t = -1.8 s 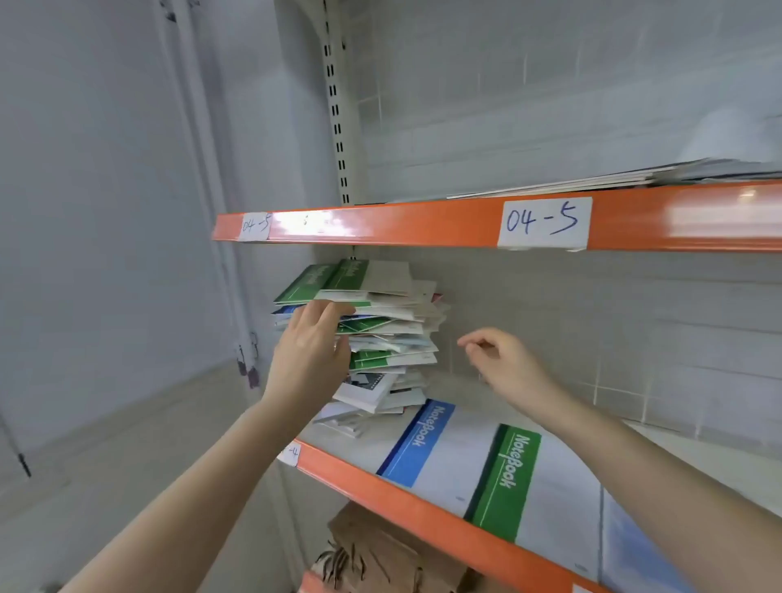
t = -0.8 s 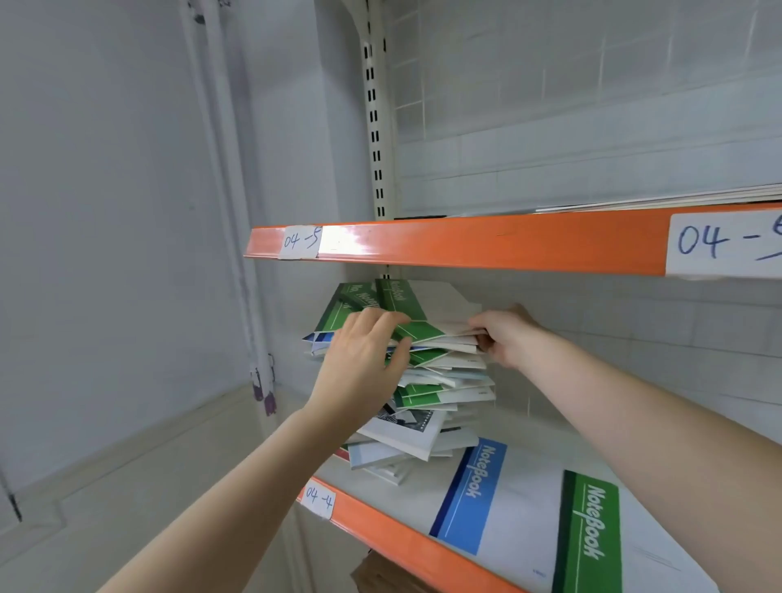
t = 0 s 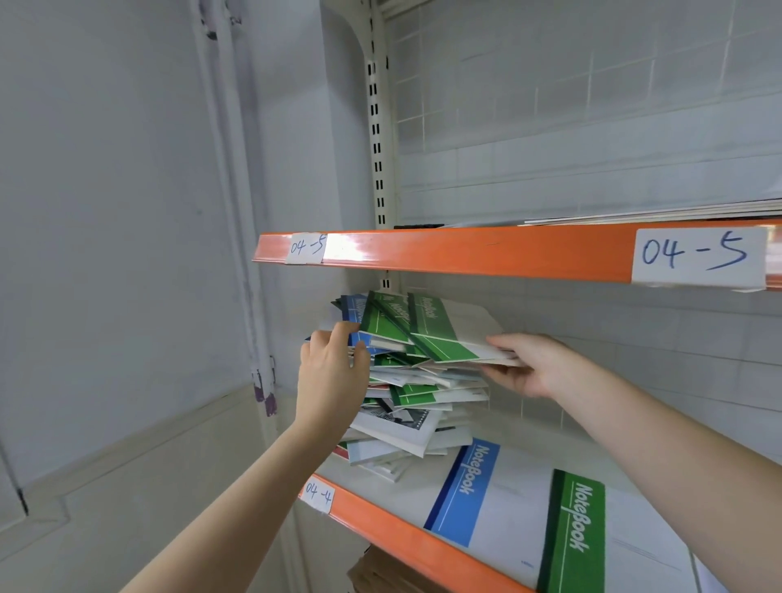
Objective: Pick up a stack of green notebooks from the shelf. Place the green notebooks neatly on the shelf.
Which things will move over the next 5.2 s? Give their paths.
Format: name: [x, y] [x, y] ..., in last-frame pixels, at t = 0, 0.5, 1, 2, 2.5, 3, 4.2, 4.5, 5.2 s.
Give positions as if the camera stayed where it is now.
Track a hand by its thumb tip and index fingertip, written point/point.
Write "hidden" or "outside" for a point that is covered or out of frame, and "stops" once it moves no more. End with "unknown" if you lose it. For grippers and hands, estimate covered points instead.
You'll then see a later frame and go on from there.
green and white notebook: [455, 328] [451, 328] [497, 334] [760, 581] [682, 536] [627, 556] [628, 544] stops
green and white notebook: [401, 315] [401, 325] [447, 327] [668, 530] [511, 592] [454, 576] outside outside outside
green and white notebook: hidden hidden hidden [602, 526] outside [375, 571] outside outside [441, 566]
left hand: [357, 339]/[354, 321] [374, 350]/[389, 332] [384, 355]/[388, 341] outside/[656, 567] outside/[470, 591] outside/[416, 575] outside outside outside/[472, 565]
right hand: [481, 347]/[485, 352] [474, 343]/[480, 348] [516, 353]/[516, 349] outside [765, 552]/[745, 547] [617, 577]/[607, 539] [553, 589]/[565, 575] [585, 589]/[585, 592] outside

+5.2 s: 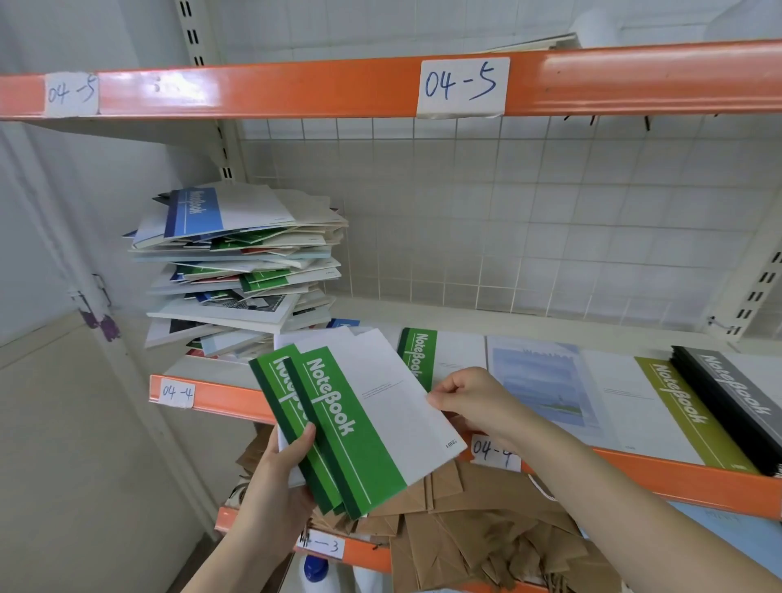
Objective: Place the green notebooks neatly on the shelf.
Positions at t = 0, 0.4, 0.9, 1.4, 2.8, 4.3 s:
green and white notebook: [373, 418] [441, 361] [436, 370] [434, 371] hidden hidden
green and white notebook: [296, 410] [313, 416] [295, 420] [284, 425] [451, 354] [438, 371]
green and white notebook: hidden [376, 460] [355, 464] [342, 473] [349, 422] [316, 426]
notebook with starry sky picture cover: hidden hidden hidden hidden [282, 464] [250, 459]
left hand: [319, 428]/[324, 403] [296, 431]/[297, 406] [274, 440]/[272, 418] [264, 450]/[265, 424] [324, 461]/[322, 419] [290, 459]/[289, 423]
right hand: [428, 396]/[428, 404] [494, 353]/[484, 361] [426, 385]/[424, 362] [428, 397]/[417, 372] [493, 336]/[489, 338] [421, 391]/[429, 365]

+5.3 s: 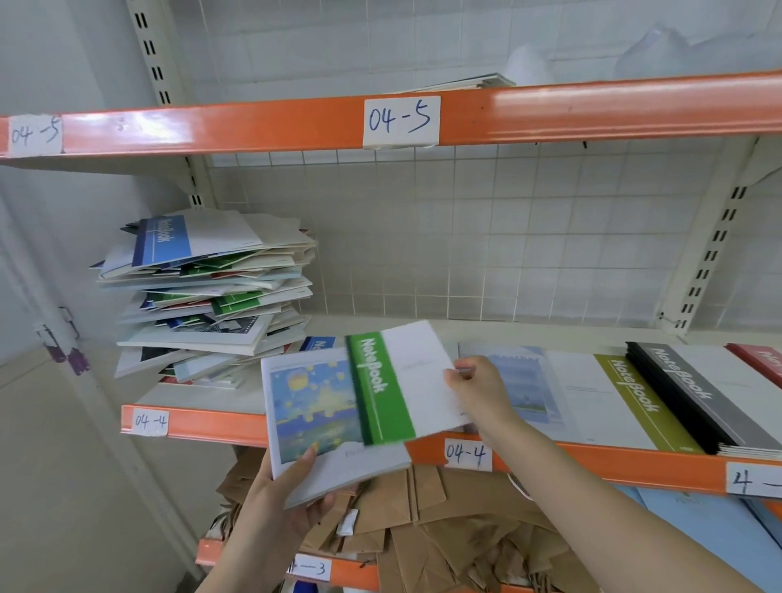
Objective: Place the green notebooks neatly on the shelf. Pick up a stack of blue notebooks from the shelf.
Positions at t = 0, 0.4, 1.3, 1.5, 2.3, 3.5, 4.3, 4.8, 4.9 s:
notebook with starry sky picture cover: [328, 418] [282, 424] [295, 417] [299, 418] [470, 367] [513, 390] [478, 417] stops
left hand: [321, 455]/[318, 428] [270, 460]/[272, 430] [281, 450]/[280, 423] [284, 453]/[282, 424] [436, 383]/[442, 380] [384, 387]/[377, 366] [306, 336]/[327, 329] [207, 271]/[202, 216] [213, 267]/[213, 226]
right hand: [449, 368]/[451, 363] [452, 386]/[445, 390] [405, 406]/[401, 377] [402, 407]/[398, 378] [499, 362]/[490, 358] [552, 383]/[555, 393] [435, 344]/[429, 340] [315, 262]/[315, 264] [310, 245]/[308, 253]

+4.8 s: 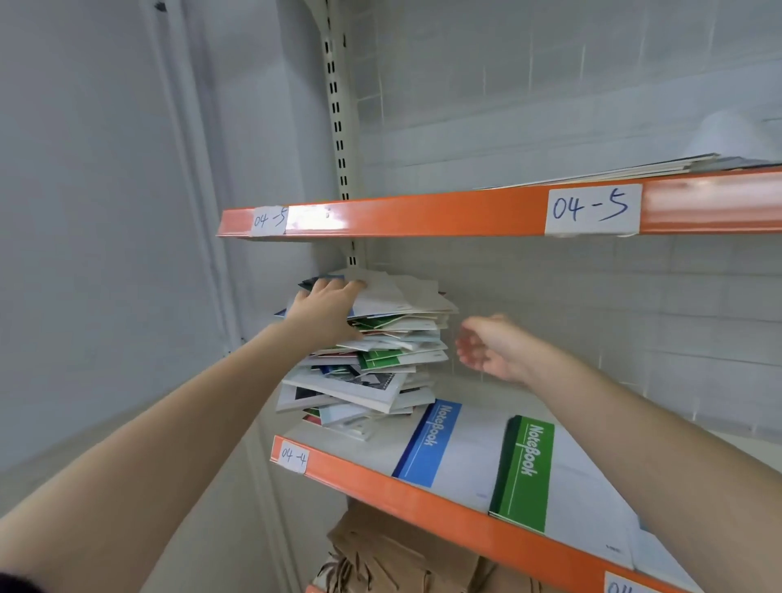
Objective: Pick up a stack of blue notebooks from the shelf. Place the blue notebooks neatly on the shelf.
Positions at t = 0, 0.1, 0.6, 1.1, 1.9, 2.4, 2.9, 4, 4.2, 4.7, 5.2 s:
blue and white notebook: [367, 293] [367, 293] [371, 292] [422, 306] [485, 300] [436, 327] [503, 409] [492, 441] [458, 441] [448, 447] [452, 441]
blue and white notebook: hidden hidden hidden hidden [424, 272] [372, 308] [420, 356] [345, 523] [310, 529] [318, 530] [345, 519]
green and white notebook: hidden hidden hidden [341, 278] [387, 282] [366, 318] [425, 390] outside outside outside outside
left hand: [362, 329]/[364, 280] [366, 326]/[370, 288] [365, 311]/[379, 298] [413, 312]/[415, 299] [383, 293]/[368, 293] [369, 351]/[358, 317] [466, 407]/[473, 387] [306, 541]/[305, 546] [265, 565]/[267, 566] [280, 548]/[285, 549] [317, 530]/[315, 532]
right hand: [459, 330]/[457, 331] [454, 312]/[451, 319] [431, 301]/[437, 302] [446, 312]/[447, 315] [514, 320]/[515, 319] [467, 335]/[462, 335] [542, 412]/[534, 403] [522, 431]/[526, 424] [486, 440]/[496, 434] [448, 464]/[453, 472] [427, 457]/[434, 479]

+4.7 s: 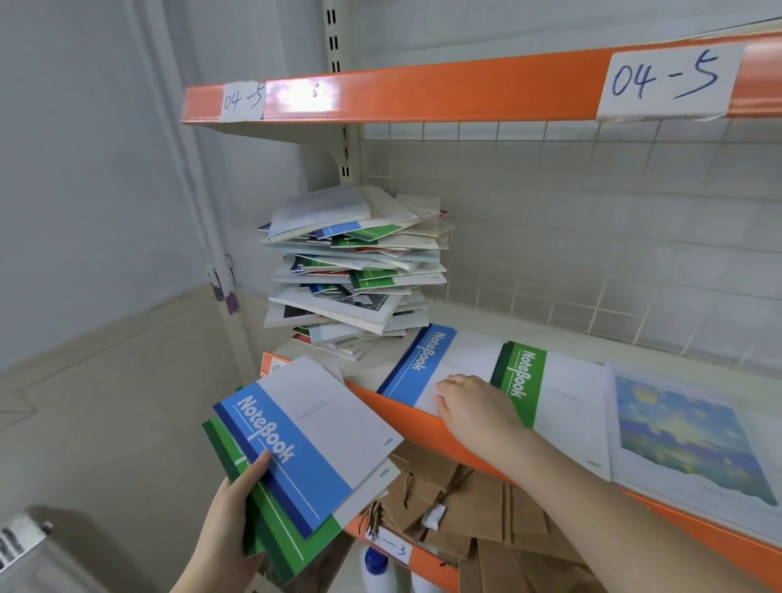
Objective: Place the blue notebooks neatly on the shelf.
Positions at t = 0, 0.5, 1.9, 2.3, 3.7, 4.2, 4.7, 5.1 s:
blue and white notebook: [308, 440] [335, 432] [441, 376] [437, 370] [437, 378] stops
green and white notebook: [279, 520] [304, 515] [325, 458] [315, 457] hidden hidden [322, 448] [313, 450]
left hand: [271, 456]/[276, 456] [307, 442]/[305, 443] [297, 449]/[304, 452] [288, 453]/[293, 455] unknown
right hand: [439, 385]/[443, 392] [419, 378]/[425, 399] [465, 378]/[478, 386] [446, 369]/[466, 361] [424, 336]/[421, 343] [415, 326]/[434, 323] [422, 324]/[436, 326] [423, 331]/[432, 331]

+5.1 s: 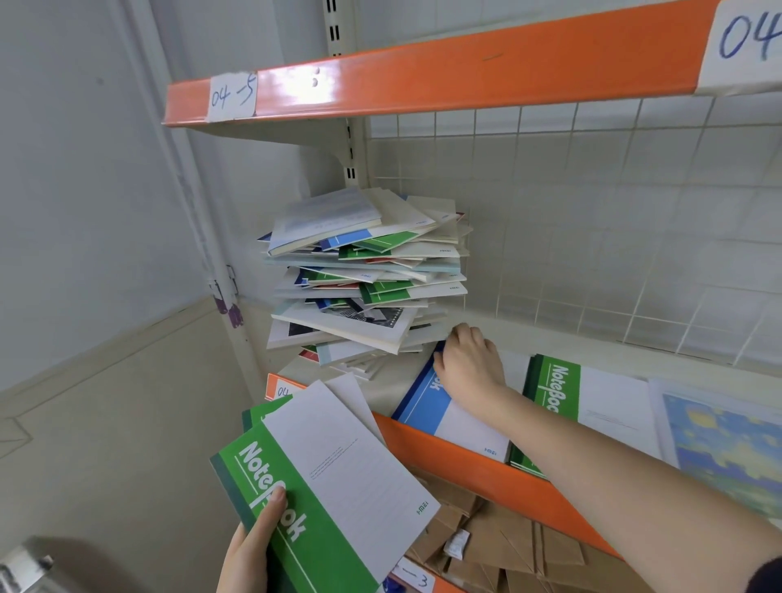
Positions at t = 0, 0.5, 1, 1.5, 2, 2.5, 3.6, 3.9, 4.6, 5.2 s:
blue and white notebook: [462, 403] [470, 390] [512, 395] stops
green and white notebook: [325, 492] [349, 501] [483, 513] [751, 546] [706, 430] [587, 425] hidden hidden hidden hidden
green and white notebook: [271, 411] [296, 407] [413, 393] [666, 398] [517, 435] [426, 434] [583, 427] [570, 425] stops
left hand: [292, 491]/[295, 476] [319, 495]/[325, 478] [440, 480]/[442, 469] [663, 456]/[672, 462] [478, 411]/[478, 405] [386, 419]/[392, 413] [548, 409]/[534, 381] [585, 365]/[569, 345] [600, 364]/[593, 363] [607, 363]/[595, 351]
right hand: [442, 346]/[451, 344] [412, 393]/[408, 382] [506, 466]/[506, 445] outside outside/[768, 436] [652, 429]/[657, 423] [763, 461]/[730, 443] [776, 469]/[748, 453] [759, 472]/[732, 456] [738, 535]/[721, 470]

